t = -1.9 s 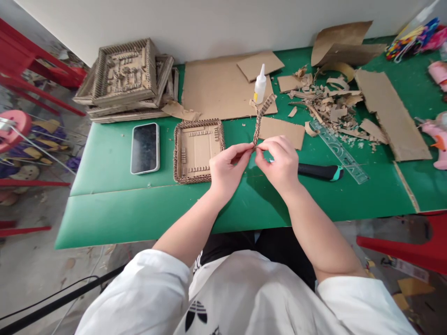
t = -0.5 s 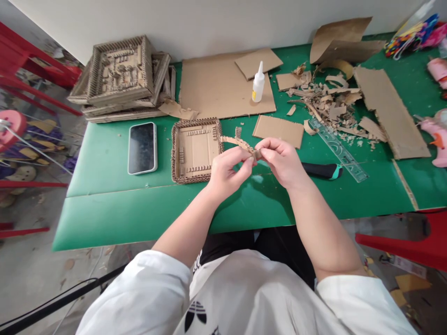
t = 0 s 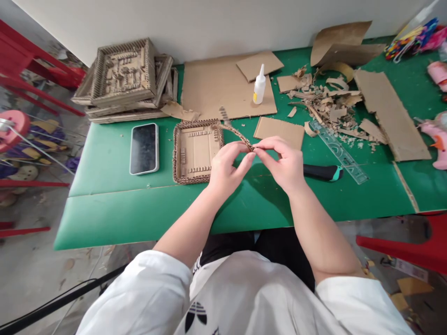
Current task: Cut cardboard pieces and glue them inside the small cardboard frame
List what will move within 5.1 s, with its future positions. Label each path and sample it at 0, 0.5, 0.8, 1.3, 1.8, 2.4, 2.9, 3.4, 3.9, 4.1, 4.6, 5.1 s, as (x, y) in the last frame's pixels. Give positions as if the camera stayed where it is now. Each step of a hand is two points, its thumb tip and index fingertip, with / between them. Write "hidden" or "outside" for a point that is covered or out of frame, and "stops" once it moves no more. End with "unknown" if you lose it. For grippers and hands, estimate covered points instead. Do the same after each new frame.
corrugated cardboard strip: (245, 141) (251, 134) (251, 137) (248, 137) (250, 135) (256, 144) (252, 135) (252, 147) (256, 141) (256, 136) (256, 138) (254, 139)
left hand: (253, 153)/(252, 154) (251, 153)/(255, 150) (251, 153)/(256, 154) (256, 151)/(258, 144) (253, 151)/(257, 152) (255, 154)/(258, 156) (250, 153)/(253, 153) (250, 156)/(254, 158) (253, 152)/(256, 151) (249, 152)/(255, 148) (251, 153)/(254, 152) (255, 153)/(252, 146)

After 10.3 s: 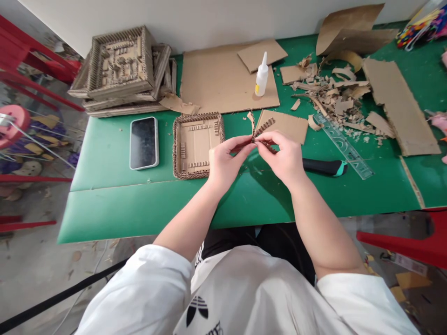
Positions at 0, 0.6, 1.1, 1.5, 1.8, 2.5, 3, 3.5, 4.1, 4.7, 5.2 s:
corrugated cardboard strip: (254, 134) (260, 139) (254, 135) (258, 134) (258, 136) (258, 135) (263, 139) (263, 129) (245, 137) (249, 162) (252, 156)
thin wavy cardboard strip: hidden hidden hidden hidden hidden hidden (254, 133) (249, 142) (241, 132) stops
black and teal utility knife: (318, 167) (318, 167) (318, 167) (318, 167) (318, 167) (318, 167) (318, 167) (318, 167) (318, 167) (306, 164) (294, 163)
left hand: (254, 146)/(254, 138) (253, 145)/(256, 141) (255, 147)/(255, 135) (253, 145)/(254, 138) (256, 145)/(255, 138) (251, 146)/(254, 142) (249, 140)/(249, 140) (250, 139)/(250, 125) (248, 138)/(247, 138) (252, 186)/(258, 177) (262, 186)/(260, 164)
right hand: (258, 143)/(255, 142) (261, 141)/(261, 141) (257, 141)/(255, 140) (259, 142)/(257, 141) (260, 141)/(259, 141) (258, 144)/(258, 145) (264, 137)/(264, 140) (267, 133)/(265, 131) (256, 142)/(251, 139) (303, 165)/(305, 151) (296, 165)/(291, 162)

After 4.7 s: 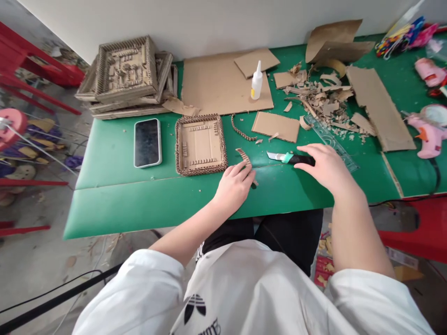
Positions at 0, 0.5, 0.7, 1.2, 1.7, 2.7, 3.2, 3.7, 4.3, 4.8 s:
corrugated cardboard strip: (246, 159) (249, 153) (253, 161) (255, 158) (254, 158) (253, 158) (254, 158) (256, 158) stops
black and teal utility knife: (298, 159) (286, 158) (283, 160) (269, 160) (268, 159) (266, 161) (267, 161) (270, 160) stops
left hand: (249, 181)/(255, 172) (258, 180)/(256, 161) (252, 174)/(252, 155) (259, 185)/(256, 158) (258, 182)/(255, 158) (258, 179)/(255, 159) (261, 183)/(256, 160) (261, 179)/(256, 160) (261, 180)/(258, 160) (261, 181)/(262, 165)
right hand: (295, 161)/(296, 149) (288, 160)/(285, 158) (282, 161)/(276, 155) (273, 162)/(266, 152) (272, 166)/(263, 153) (285, 172)/(265, 155) (284, 173)/(267, 155) (288, 172)/(268, 156) (295, 175)/(272, 159) (287, 170)/(270, 154)

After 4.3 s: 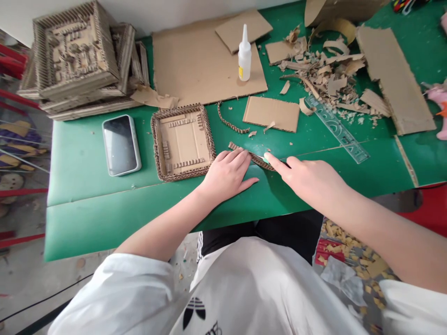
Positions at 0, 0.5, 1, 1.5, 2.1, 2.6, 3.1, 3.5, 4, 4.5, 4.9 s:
corrugated cardboard strip: (252, 156) (254, 155) (254, 155) (253, 156) (254, 156) (256, 157) (247, 153) (247, 151) (237, 151) (236, 158) (236, 148)
black and teal utility knife: (270, 160) (269, 156) (272, 159) (270, 159) (275, 165) (299, 158) (311, 157) stops
left hand: (258, 180)/(253, 156) (258, 181)/(258, 162) (259, 180)/(258, 160) (261, 180)/(256, 160) (261, 180)/(257, 160) (256, 175)/(259, 160) (243, 165)/(245, 158) (244, 161)/(242, 160) (239, 156)/(237, 159) stops
right hand: (297, 172)/(269, 154) (287, 166)/(267, 148) (290, 169)/(271, 150) (294, 174)/(268, 154) (301, 177)/(273, 159) (313, 170)/(295, 151) (257, 159)/(257, 151) (248, 148)/(251, 150) (240, 155)/(241, 155) (241, 155)/(240, 158) (242, 154)/(241, 154)

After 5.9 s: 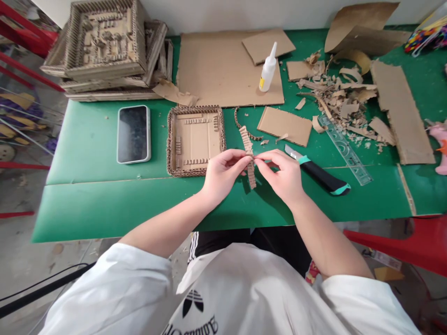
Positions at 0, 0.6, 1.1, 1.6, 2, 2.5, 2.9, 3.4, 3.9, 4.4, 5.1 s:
left hand: (253, 158)/(249, 157) (250, 162)/(250, 163) (252, 158)/(250, 156) (252, 161)/(248, 151) (251, 161)/(247, 151) (255, 166)/(250, 158) (252, 160)/(246, 150) (252, 166)/(249, 156) (255, 167)/(250, 154) (254, 164)/(251, 150) (255, 168)/(252, 155)
right hand: (258, 160)/(252, 162) (258, 160)/(256, 163) (256, 161)/(251, 158) (257, 160)/(254, 159) (260, 160)/(255, 159) (260, 160)/(257, 165) (258, 160)/(255, 161) (257, 163)/(254, 168) (260, 166)/(260, 170) (261, 161)/(255, 158) (265, 158)/(262, 162)

